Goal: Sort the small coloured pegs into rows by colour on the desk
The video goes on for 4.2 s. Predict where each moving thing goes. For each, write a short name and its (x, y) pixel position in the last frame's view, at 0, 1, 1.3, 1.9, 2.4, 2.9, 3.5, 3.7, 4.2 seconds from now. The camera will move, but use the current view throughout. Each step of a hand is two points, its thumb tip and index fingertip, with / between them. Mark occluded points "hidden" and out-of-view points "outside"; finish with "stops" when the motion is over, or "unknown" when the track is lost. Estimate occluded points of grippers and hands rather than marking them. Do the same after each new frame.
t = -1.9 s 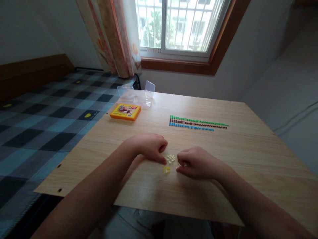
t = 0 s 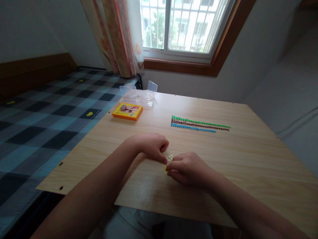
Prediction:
left hand: (165, 164)/(160, 153) (163, 166)/(161, 156) (161, 167)/(161, 155) (160, 167)/(161, 155) (165, 162)/(160, 155) (168, 159)/(161, 155) (172, 132)/(159, 137) stops
right hand: (170, 173)/(169, 174) (169, 171)/(168, 174) (172, 173)/(169, 175) (173, 167)/(169, 167) (176, 171)/(172, 173) (181, 159)/(177, 161) (169, 164)/(165, 164) (168, 164)/(165, 164) (173, 156)/(170, 158)

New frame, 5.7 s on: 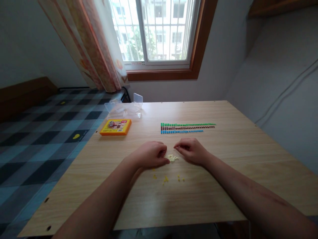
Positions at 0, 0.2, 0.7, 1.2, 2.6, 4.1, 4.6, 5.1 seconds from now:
cream peg: hidden hidden (169, 158) (169, 156) (162, 145) (160, 136) stops
left hand: (167, 161)/(160, 159) (165, 160)/(161, 157) (165, 162)/(169, 160) (167, 157)/(170, 160) (159, 144)/(163, 145) (155, 139)/(160, 136) (154, 138)/(159, 135) (157, 138)/(160, 136)

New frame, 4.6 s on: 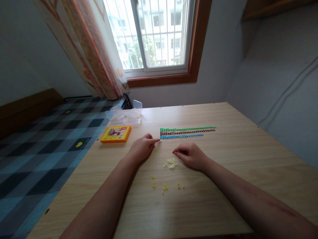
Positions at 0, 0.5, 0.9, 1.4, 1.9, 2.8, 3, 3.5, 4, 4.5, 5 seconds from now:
left hand: (154, 144)/(159, 141) (156, 144)/(160, 142) (156, 145)/(162, 142) (157, 145)/(161, 142) (157, 146)/(162, 142) (162, 163)/(168, 165) (163, 164)/(168, 165) (162, 162)/(166, 164) (161, 162)/(164, 163) (160, 157)/(163, 160) (161, 157)/(162, 158)
right hand: (175, 153)/(173, 155) (175, 153)/(173, 156) (175, 153)/(173, 155) (175, 153)/(173, 156) (175, 154)/(173, 156) (181, 159)/(175, 162) (180, 158)/(175, 161) (180, 159)/(174, 161) (183, 167)/(175, 171) (183, 168)/(175, 171) (181, 170)/(176, 171)

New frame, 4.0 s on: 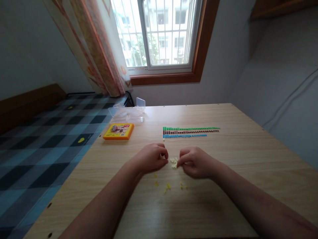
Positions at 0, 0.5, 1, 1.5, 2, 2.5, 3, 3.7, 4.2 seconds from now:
cream peg: (177, 167) (178, 167) (178, 168) (179, 172) (179, 173) (181, 150) (177, 147) (168, 143) (165, 141)
left hand: (164, 161)/(167, 162) (163, 156)/(165, 158) (164, 155)/(165, 157) (163, 156)/(165, 157) (163, 155)/(165, 157) (163, 149)/(164, 150) (156, 136)/(157, 139) (156, 137)/(157, 140) (157, 138)/(159, 140)
right hand: (186, 166)/(177, 170) (186, 167)/(177, 171) (183, 169)/(178, 170) (184, 173)/(179, 174) (183, 173)/(180, 175) (182, 151)/(181, 154) (179, 148)/(178, 150) (174, 144)/(169, 145) (170, 143)/(166, 143)

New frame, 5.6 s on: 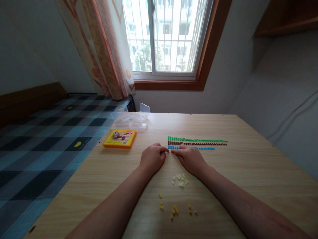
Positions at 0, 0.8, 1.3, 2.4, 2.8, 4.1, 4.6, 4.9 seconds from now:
left hand: (164, 152)/(168, 151) (164, 151)/(169, 151) (164, 152)/(168, 151) (174, 176)/(164, 175) (173, 174)/(163, 174) (178, 174)/(167, 173) stops
right hand: (175, 154)/(169, 151) (175, 154)/(169, 151) (178, 153)/(170, 151) (187, 172)/(187, 170) (187, 171)/(183, 172) (186, 174)/(181, 175) (188, 172)/(185, 172) (188, 173)/(184, 173)

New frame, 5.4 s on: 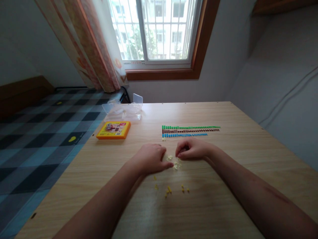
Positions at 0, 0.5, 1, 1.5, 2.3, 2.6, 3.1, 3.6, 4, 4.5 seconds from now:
left hand: (173, 164)/(162, 161) (171, 160)/(161, 161) (169, 156)/(160, 160) (171, 160)/(160, 161) (169, 154)/(161, 159) (169, 153)/(161, 159) (169, 157)/(159, 161) (169, 158)/(159, 161) (167, 151)/(159, 157) (167, 149)/(158, 156)
right hand: (181, 158)/(177, 159) (180, 159)/(177, 159) (177, 163)/(174, 163) (178, 159)/(174, 161) (177, 158)/(174, 159) (177, 151)/(176, 153) (175, 157)/(173, 157) (175, 158)/(174, 156) (183, 158)/(179, 159) (182, 159)/(178, 159)

